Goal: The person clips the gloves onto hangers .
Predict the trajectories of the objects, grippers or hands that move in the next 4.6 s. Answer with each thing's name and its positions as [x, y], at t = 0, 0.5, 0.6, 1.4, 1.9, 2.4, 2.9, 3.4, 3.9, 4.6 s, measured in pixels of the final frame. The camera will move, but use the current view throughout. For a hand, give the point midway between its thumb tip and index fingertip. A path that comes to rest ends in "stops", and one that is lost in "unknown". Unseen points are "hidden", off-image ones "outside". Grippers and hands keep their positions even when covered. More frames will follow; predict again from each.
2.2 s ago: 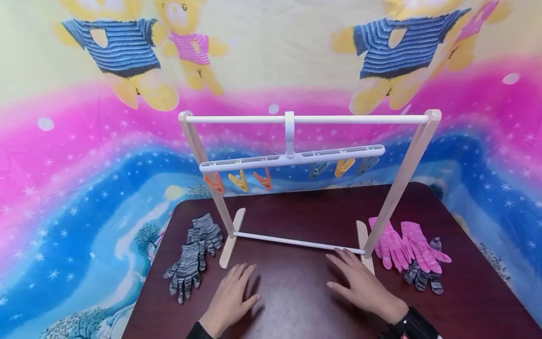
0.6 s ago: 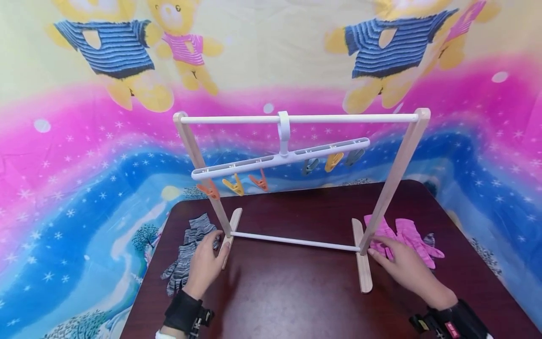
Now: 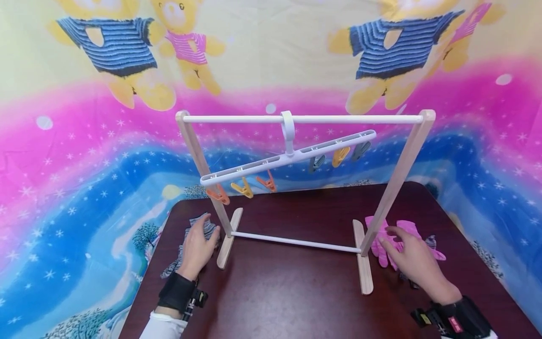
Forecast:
left hand: [215, 221] [209, 207] [209, 206] [215, 196] [221, 198] [221, 203] [221, 203] [221, 203] [221, 206] [220, 210]
right hand: [387, 234] [386, 224] [385, 222] [377, 220] [376, 219] [376, 222] [377, 223] [377, 222] [377, 220] [376, 215]

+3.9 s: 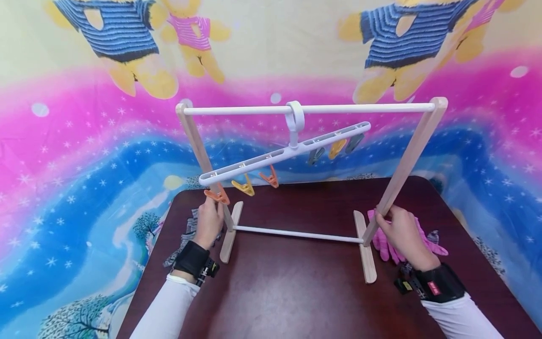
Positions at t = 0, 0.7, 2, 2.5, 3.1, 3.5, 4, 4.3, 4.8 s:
right hand: [381, 213] [380, 209] [379, 203] stops

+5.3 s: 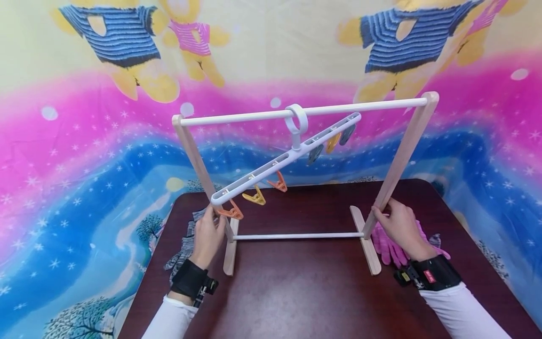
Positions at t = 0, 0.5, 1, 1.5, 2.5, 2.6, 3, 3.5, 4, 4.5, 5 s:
left hand: [224, 209] [224, 213] [222, 220] [229, 234] [217, 247] [216, 248] [209, 246] [205, 248] [203, 253] [198, 255] [196, 254]
right hand: [380, 208] [382, 212] [385, 219] [369, 232] [328, 253] [325, 254] [316, 261] [308, 263] stops

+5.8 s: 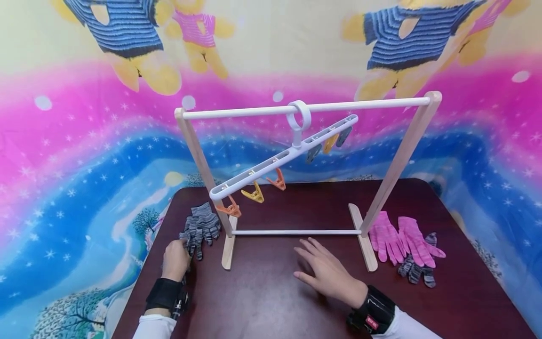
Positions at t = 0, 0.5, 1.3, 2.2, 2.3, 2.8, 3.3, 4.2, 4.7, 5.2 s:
gray striped glove: [185, 247] [183, 247] [191, 236] [203, 236] [204, 236] [213, 234] stops
left hand: [186, 244] [180, 239] [184, 231] [198, 235] [200, 235] [208, 231] [212, 227] stops
right hand: [298, 262] [296, 260] [294, 257] [290, 251] [290, 250] [286, 241] [277, 236] [256, 228] [245, 219] [237, 210]

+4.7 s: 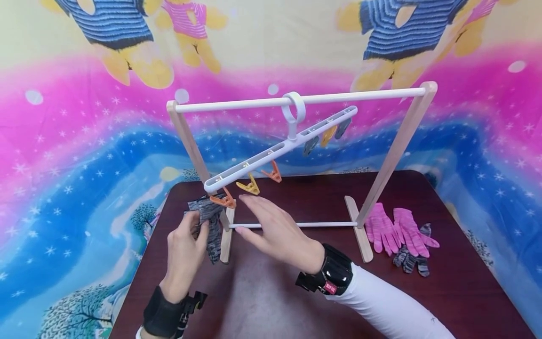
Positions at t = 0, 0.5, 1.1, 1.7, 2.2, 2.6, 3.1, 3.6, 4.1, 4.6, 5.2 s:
gray striped glove: [212, 228] [213, 228] [214, 229] [212, 230] [213, 231] [213, 231] [212, 230] [213, 232] [216, 234] [219, 235] [221, 235]
left hand: [207, 218] [207, 218] [208, 218] [207, 218] [209, 218] [209, 218] [209, 220] [208, 221] [211, 223] [215, 223] [216, 224]
right hand: [241, 213] [232, 205] [223, 198] [217, 197] [217, 199] [214, 198] [219, 199] [215, 195] stops

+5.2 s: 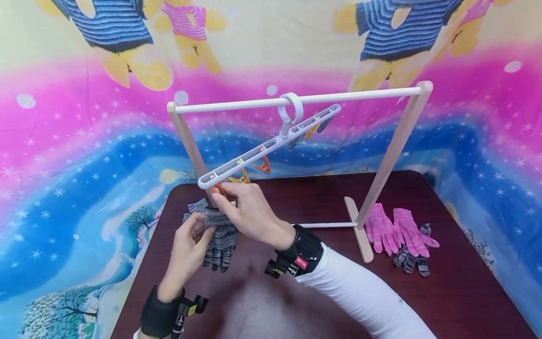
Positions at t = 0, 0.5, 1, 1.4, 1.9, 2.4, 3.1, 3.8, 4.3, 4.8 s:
right hand: [214, 196] [213, 197] [212, 195] [212, 196] [212, 200] [210, 198] [211, 198] [219, 202] [222, 199] [229, 201]

